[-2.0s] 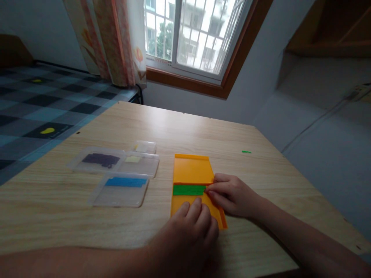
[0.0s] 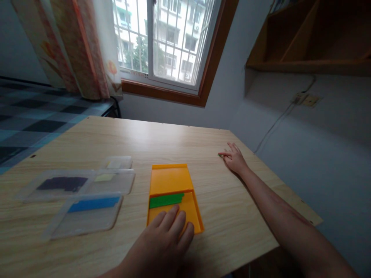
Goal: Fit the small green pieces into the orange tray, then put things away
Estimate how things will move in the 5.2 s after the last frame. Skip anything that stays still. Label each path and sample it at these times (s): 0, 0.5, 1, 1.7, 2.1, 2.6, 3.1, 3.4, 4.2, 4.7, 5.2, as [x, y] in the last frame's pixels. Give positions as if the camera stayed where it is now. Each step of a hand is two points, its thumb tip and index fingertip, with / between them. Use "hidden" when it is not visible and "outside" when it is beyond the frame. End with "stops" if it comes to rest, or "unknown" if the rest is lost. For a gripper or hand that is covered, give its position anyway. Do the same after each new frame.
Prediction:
small green piece: hidden hidden [195, 192] [186, 207] [185, 204] [184, 202] [184, 201] [184, 201] hidden hidden hidden
small green piece: hidden hidden hidden hidden hidden hidden hidden hidden hidden [219, 156] [212, 167]
left hand: [186, 260]/[189, 231] [190, 265]/[190, 230] [190, 261]/[190, 232] [195, 260]/[193, 231] [195, 261]/[194, 231] [196, 261]/[194, 232] [197, 264]/[193, 232] [196, 261]/[193, 230] [187, 257]/[190, 230] [191, 264]/[190, 231] [190, 265]/[190, 232]
right hand: [223, 156]/[219, 154] [219, 158]/[218, 158] [197, 190]/[196, 192] [192, 199]/[191, 208] [191, 202]/[191, 210] [190, 202]/[190, 209] [190, 201]/[191, 209] [190, 200]/[191, 209] [227, 154]/[222, 152] [224, 155]/[221, 153] [219, 156]/[218, 156]

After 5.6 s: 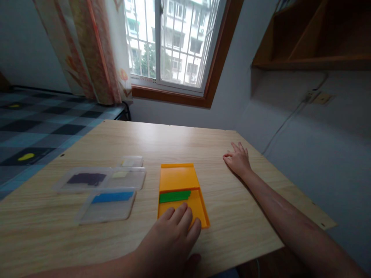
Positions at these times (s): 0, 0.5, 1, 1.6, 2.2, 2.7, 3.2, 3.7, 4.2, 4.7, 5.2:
small green piece: [210, 179] [194, 204] [195, 207] [193, 206] [191, 195] [191, 195] [192, 195] hidden hidden hidden hidden
right hand: [224, 157]/[224, 157] [198, 202]/[196, 208] [206, 205]/[199, 210] [204, 207]/[199, 213] [201, 198]/[194, 202] [202, 199]/[195, 203] [202, 198]/[196, 202] [218, 163]/[211, 164] [236, 154]/[231, 147] [229, 156]/[226, 155] [226, 156]/[225, 156]

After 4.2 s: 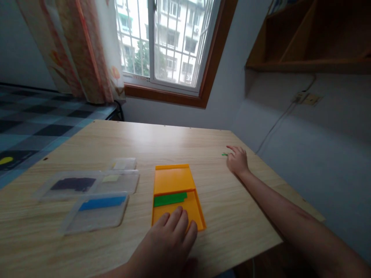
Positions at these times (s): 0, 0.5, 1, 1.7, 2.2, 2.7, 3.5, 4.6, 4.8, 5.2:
small green piece: hidden hidden hidden hidden hidden hidden hidden [188, 214] [186, 205] [186, 204]
right hand: [231, 154]/[226, 147] [224, 156]/[221, 155] [221, 156]/[220, 156] [220, 156]/[220, 157] [220, 159]/[218, 161] [195, 213]/[191, 217] [190, 215]/[195, 223] [196, 217]/[192, 220] [192, 211]/[188, 214] [194, 211]/[189, 213]

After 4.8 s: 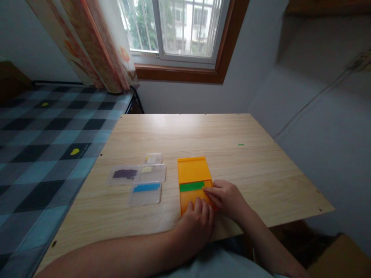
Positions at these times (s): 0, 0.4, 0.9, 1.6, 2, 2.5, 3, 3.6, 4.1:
right hand: [208, 193]/[205, 194] [209, 193]/[206, 194] [208, 192]/[205, 194] [208, 191]/[207, 195] [214, 185]/[210, 186] [244, 152]/[240, 148] [240, 147]/[236, 147] [234, 168]/[232, 170] [227, 177]/[225, 179]

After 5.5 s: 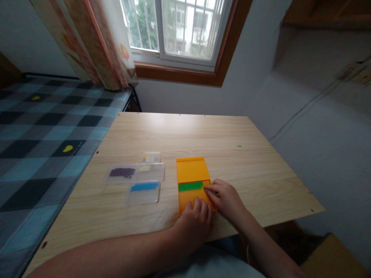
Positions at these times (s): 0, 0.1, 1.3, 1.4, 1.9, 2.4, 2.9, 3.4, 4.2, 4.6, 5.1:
right hand: [207, 190]/[204, 193] [208, 190]/[204, 192] [206, 188]/[203, 191] [206, 188]/[204, 191] [206, 189]/[204, 192] [205, 189]/[204, 192] [238, 163]/[236, 161] [240, 146]/[239, 145] [239, 146]/[237, 145] [238, 147]/[235, 148] [208, 194]/[207, 197]

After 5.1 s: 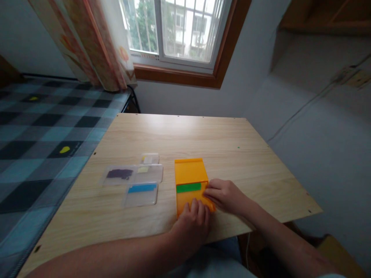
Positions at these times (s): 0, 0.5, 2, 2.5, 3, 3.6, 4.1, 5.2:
small green piece: [203, 195] [203, 198] [203, 189] stops
right hand: [206, 195]/[205, 199] [210, 194]/[207, 198] [209, 191]/[204, 192] [207, 190]/[203, 191] [207, 191]/[202, 193] stops

